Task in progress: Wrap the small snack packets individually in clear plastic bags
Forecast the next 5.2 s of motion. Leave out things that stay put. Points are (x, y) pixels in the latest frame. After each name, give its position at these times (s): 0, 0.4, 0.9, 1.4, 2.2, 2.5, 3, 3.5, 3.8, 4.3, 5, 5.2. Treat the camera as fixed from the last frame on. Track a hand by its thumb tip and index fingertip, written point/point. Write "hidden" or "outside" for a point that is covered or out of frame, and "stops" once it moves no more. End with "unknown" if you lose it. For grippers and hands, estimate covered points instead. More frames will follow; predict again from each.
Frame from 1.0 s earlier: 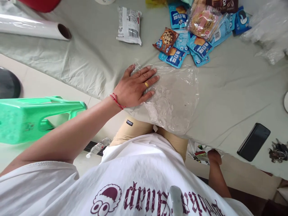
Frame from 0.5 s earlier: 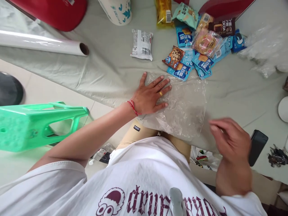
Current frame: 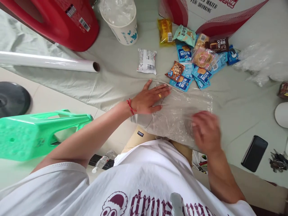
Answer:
clear plastic wrap sheet: (178, 115) (184, 114) (178, 117) (178, 117) (177, 119) (178, 119) (179, 118) (179, 118) (179, 118) (178, 117) (178, 118) (177, 120)
brown cookie packet: (176, 71) (176, 71) (175, 75) (176, 88) (179, 111) (172, 114) stops
dark blue snack packet: (233, 55) (233, 55) (233, 55) (233, 55) (233, 55) (233, 55) (233, 55) (233, 55) (233, 55) (233, 55) (236, 80) (193, 113)
clear pink-orange snack packet: (203, 58) (203, 58) (203, 58) (203, 58) (203, 58) (203, 58) (206, 64) (219, 81) (201, 78) (204, 80) stops
left hand: (161, 106)/(172, 93) (167, 103)/(171, 97) (170, 107)/(171, 92) (170, 106)/(170, 92) (167, 103)/(170, 92) stops
right hand: (190, 126)/(186, 116) (147, 137)/(144, 125) (178, 79)/(176, 65) unknown

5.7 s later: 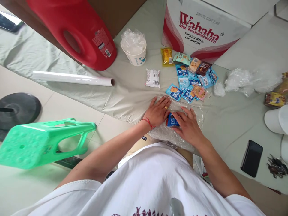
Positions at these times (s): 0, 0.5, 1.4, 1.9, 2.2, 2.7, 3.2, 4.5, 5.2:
clear plastic wrap sheet: (176, 125) (176, 125) (177, 119) (172, 117) (175, 116) (174, 115) (175, 115) (177, 122) (172, 123)
left hand: (169, 111)/(172, 102) (169, 110)/(172, 100) (155, 130)/(157, 131) (147, 106)/(145, 98) (165, 136)/(176, 133) (169, 132)/(179, 124) (170, 132)/(179, 124) (167, 121)/(170, 117) (161, 117)/(157, 117)
right hand: (174, 127)/(171, 114) (174, 127)/(175, 114) (196, 140)/(191, 139) (193, 120)/(192, 118) (195, 107)/(193, 102) (181, 103)/(180, 103) (182, 102)/(182, 102) (174, 133)/(171, 132) (173, 123)/(173, 119)

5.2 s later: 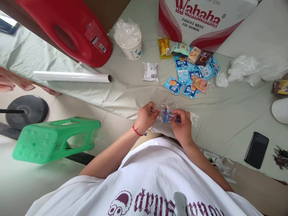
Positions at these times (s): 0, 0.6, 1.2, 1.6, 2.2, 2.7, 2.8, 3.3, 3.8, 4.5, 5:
clear plastic wrap sheet: (171, 117) (174, 116) (171, 117) (168, 118) (179, 118) (181, 117) (179, 113) (175, 115) (188, 116) (224, 114) (250, 100)
brown cookie packet: hidden hidden hidden hidden hidden hidden hidden hidden (182, 113) (212, 113) hidden
dark blue snack packet: (170, 116) (172, 114) (174, 114) (173, 115) (178, 114) (178, 113) (177, 112) (174, 114) (188, 116) (223, 117) (249, 102)
left hand: (160, 111)/(156, 111) (161, 104)/(158, 105) (152, 109)/(145, 110) (154, 120)/(151, 115) (173, 119)/(178, 115) (175, 122)/(178, 114) (176, 124)/(178, 119) (171, 116)/(167, 112) (177, 123)/(180, 118) (176, 113)/(173, 107) (149, 98)/(149, 93)
right hand: (172, 117)/(172, 113) (167, 127)/(165, 131) (172, 129)/(166, 132) (166, 126)/(161, 122) (187, 122)/(181, 123) (185, 120)/(186, 123) (181, 114)/(182, 116) (178, 110)/(177, 112) (186, 116)/(182, 111) (220, 114)/(218, 115) unknown

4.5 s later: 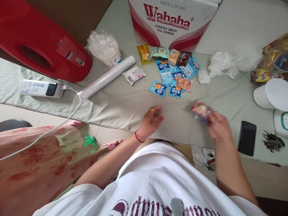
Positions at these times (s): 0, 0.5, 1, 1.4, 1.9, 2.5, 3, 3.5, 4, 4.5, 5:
clear plastic wrap sheet: (202, 111) (225, 96) (248, 81) stops
dark blue snack packet: (203, 114) (226, 97) (247, 82) stops
crumpled clear plastic wrap sheet: (204, 77) (204, 77) (204, 77) (207, 80) (171, 111) (176, 110) (169, 116) (164, 112) (171, 115) (173, 126) (170, 127)
left hand: (163, 115)/(161, 109) (136, 105)/(136, 99) (136, 105)/(136, 99) (135, 105)/(135, 100) (171, 111)/(169, 114) (163, 107)/(162, 110) (157, 107)/(156, 112) (168, 111)/(165, 119) (168, 117)/(162, 118) (158, 117)/(155, 118) (139, 115)/(142, 121)

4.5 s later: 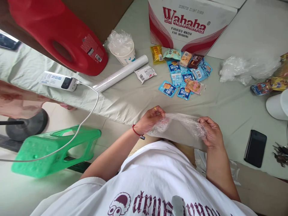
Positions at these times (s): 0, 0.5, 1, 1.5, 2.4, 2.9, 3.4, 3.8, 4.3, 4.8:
crumpled clear plastic wrap sheet: (180, 125) (177, 127) (172, 122) (174, 122) (177, 121) (181, 119) (181, 126) (179, 125) (171, 124) (173, 120)
left hand: (167, 116)/(162, 117) (147, 112)/(150, 118) (154, 124)/(160, 127) (169, 111)/(168, 114) (150, 105)/(153, 102) (170, 118)/(171, 106) (166, 117)/(165, 104) (162, 123)/(159, 110) (165, 131)/(167, 129) (160, 107)/(162, 96)
right hand: (200, 119)/(199, 121) (201, 120)/(200, 122) (184, 119)/(183, 113) (185, 113)/(184, 115) (203, 115)/(202, 116) (213, 117)/(212, 112) (209, 147)/(207, 138) (197, 106)/(198, 108) (181, 85)/(179, 84) (176, 140)/(174, 127)

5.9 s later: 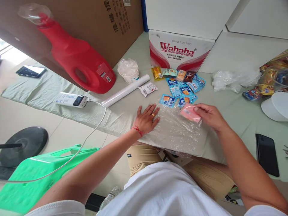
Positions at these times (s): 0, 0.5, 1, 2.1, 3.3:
clear pink-orange snack packet: (191, 113) (168, 122) (170, 122) stops
crumpled clear plastic wrap sheet: (176, 128) (178, 127) (171, 127) (171, 128) (170, 128)
right hand: (194, 108)/(191, 108) (171, 129)/(164, 121) (154, 79)/(155, 72) (164, 81)/(164, 83) (156, 81)/(156, 75)

